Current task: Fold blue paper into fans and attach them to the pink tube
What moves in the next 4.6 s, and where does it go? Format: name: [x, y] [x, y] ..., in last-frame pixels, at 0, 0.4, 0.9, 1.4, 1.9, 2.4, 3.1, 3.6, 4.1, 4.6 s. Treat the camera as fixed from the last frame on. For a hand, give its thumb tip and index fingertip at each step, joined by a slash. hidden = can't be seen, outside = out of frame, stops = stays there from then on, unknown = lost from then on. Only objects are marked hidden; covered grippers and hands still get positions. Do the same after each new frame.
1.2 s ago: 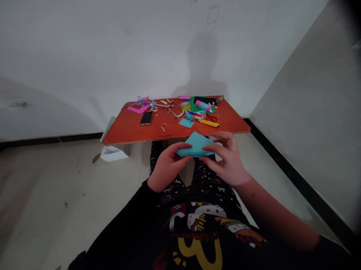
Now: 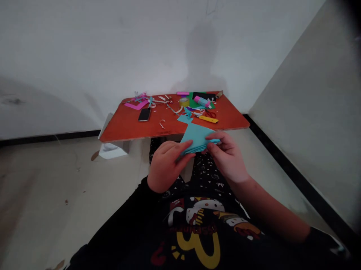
folded blue paper triangle: [197, 138] [194, 135] [191, 132] [192, 134] [192, 136] [192, 137] [194, 139] [191, 136] stops
left hand: [192, 154]/[192, 142] [191, 148]/[189, 140] [184, 140]/[180, 134] [184, 146]/[184, 141] [184, 149]/[184, 141] [184, 148]/[184, 142] [184, 148]/[185, 145] [181, 147]/[181, 143] [186, 149]/[184, 145] [188, 153]/[186, 146]
right hand: [208, 145]/[209, 139] [206, 139]/[207, 137] [203, 135]/[202, 132] [202, 137]/[203, 137] [202, 140]/[202, 138] [202, 141]/[203, 138] [204, 140]/[204, 139] [201, 141]/[202, 141] [194, 149]/[201, 142] [195, 146]/[201, 141]

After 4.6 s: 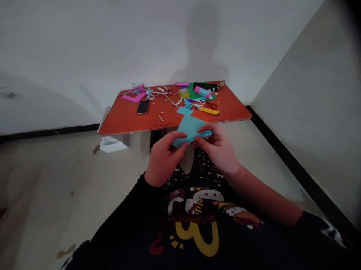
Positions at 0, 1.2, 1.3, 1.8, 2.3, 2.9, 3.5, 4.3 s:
folded blue paper triangle: [190, 129] [195, 128] [195, 128] [196, 129] [195, 126] [195, 125] [201, 123] [208, 110]
left hand: [187, 144]/[185, 138] [188, 146]/[190, 138] [188, 145]/[189, 138] [188, 148]/[189, 135] [187, 141]/[181, 135] [186, 138]/[177, 134] [189, 141]/[193, 134] [191, 127]/[196, 121]
right hand: [194, 138]/[200, 132] [200, 140]/[207, 134] [201, 140]/[208, 134] [201, 140]/[210, 135] [201, 137]/[205, 134] [201, 136]/[207, 132] [207, 133]/[213, 128] [215, 128]/[228, 117]

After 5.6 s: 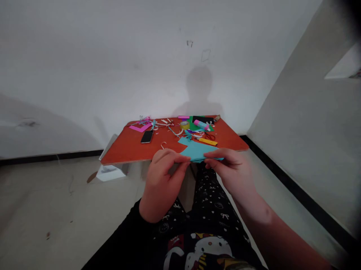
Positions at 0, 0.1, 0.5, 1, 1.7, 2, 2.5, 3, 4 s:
folded blue paper triangle: [197, 151] [197, 154] [193, 165] [191, 169] [191, 174] [192, 171] [190, 170] [189, 159] [191, 170]
left hand: [185, 161]/[188, 161] [183, 159]/[186, 159] [186, 165]/[186, 164] [183, 169]/[184, 168] [190, 168]/[189, 173] [187, 165]/[182, 170] [182, 166]/[178, 172] [178, 163]/[174, 170] [188, 167]/[188, 169]
right hand: [204, 160]/[203, 157] [203, 158]/[202, 156] [199, 162]/[201, 163] [192, 174]/[190, 169] [188, 167]/[195, 171] [191, 165]/[202, 169] [197, 165]/[207, 167] [204, 154]/[202, 153] [192, 164]/[192, 168]

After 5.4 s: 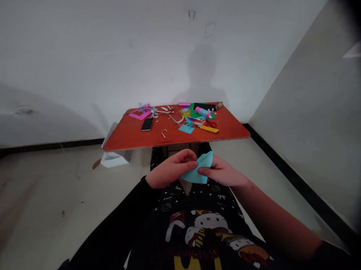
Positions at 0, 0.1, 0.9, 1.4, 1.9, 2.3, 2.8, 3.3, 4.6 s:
folded blue paper triangle: [199, 170] [200, 170] [183, 129] [181, 135] stops
yellow utility knife: [208, 128] [208, 128] [208, 128] [208, 128] [205, 129] [196, 131] [183, 137] stops
left hand: [200, 163]/[196, 162] [200, 163]/[198, 162] [180, 133]/[177, 134] [182, 146]/[182, 138] [181, 147]/[181, 138] [182, 148]/[181, 138] [181, 147]/[181, 137] stops
right hand: [197, 170]/[203, 178] [199, 170]/[203, 177] [185, 134]/[188, 128] [183, 139]/[183, 132] [209, 131]/[211, 131] [199, 133]/[201, 136] [187, 138]/[187, 139] stops

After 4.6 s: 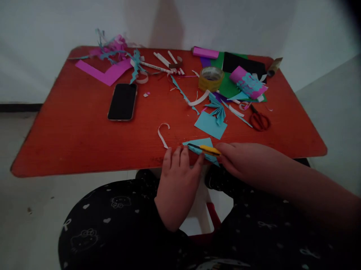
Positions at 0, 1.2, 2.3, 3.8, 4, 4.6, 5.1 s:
folded blue paper triangle: [202, 147] [203, 148] [205, 149] [210, 149] [211, 152] [222, 135] [218, 135]
yellow utility knife: [208, 149] [214, 153] [228, 161] [240, 133] [242, 133] [262, 146] [262, 146]
left hand: [198, 171]/[204, 152] [196, 168]/[200, 154] [197, 169]/[199, 154] [208, 163]/[211, 155] [212, 165]/[213, 162] [223, 114]/[212, 121] [216, 109]/[207, 122]
right hand: [221, 157]/[217, 151] [228, 161]/[230, 162] [244, 172]/[247, 173] [248, 145]/[246, 130] [246, 143]/[248, 126] [229, 112]/[225, 126] [224, 106]/[217, 122]

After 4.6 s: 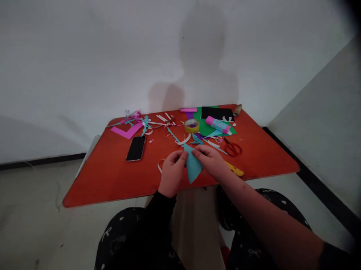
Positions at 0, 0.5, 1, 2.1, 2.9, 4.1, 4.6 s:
folded blue paper triangle: [192, 164] [188, 164] [187, 165] [192, 152] [180, 153] [183, 162] [189, 165]
yellow utility knife: [232, 168] [232, 168] [232, 168] [232, 168] [232, 168] [217, 160] [211, 166]
left hand: [188, 152]/[187, 156] [182, 150]/[183, 157] [182, 151]/[182, 156] [190, 154]/[193, 155] [178, 152]/[177, 150] [179, 163]/[180, 157] [186, 164]/[185, 161]
right hand: [190, 151]/[194, 158] [187, 148]/[189, 156] [184, 149]/[190, 158] [191, 158]/[191, 156] [192, 159]/[195, 165] [225, 166]/[228, 165] [214, 170]/[209, 168]

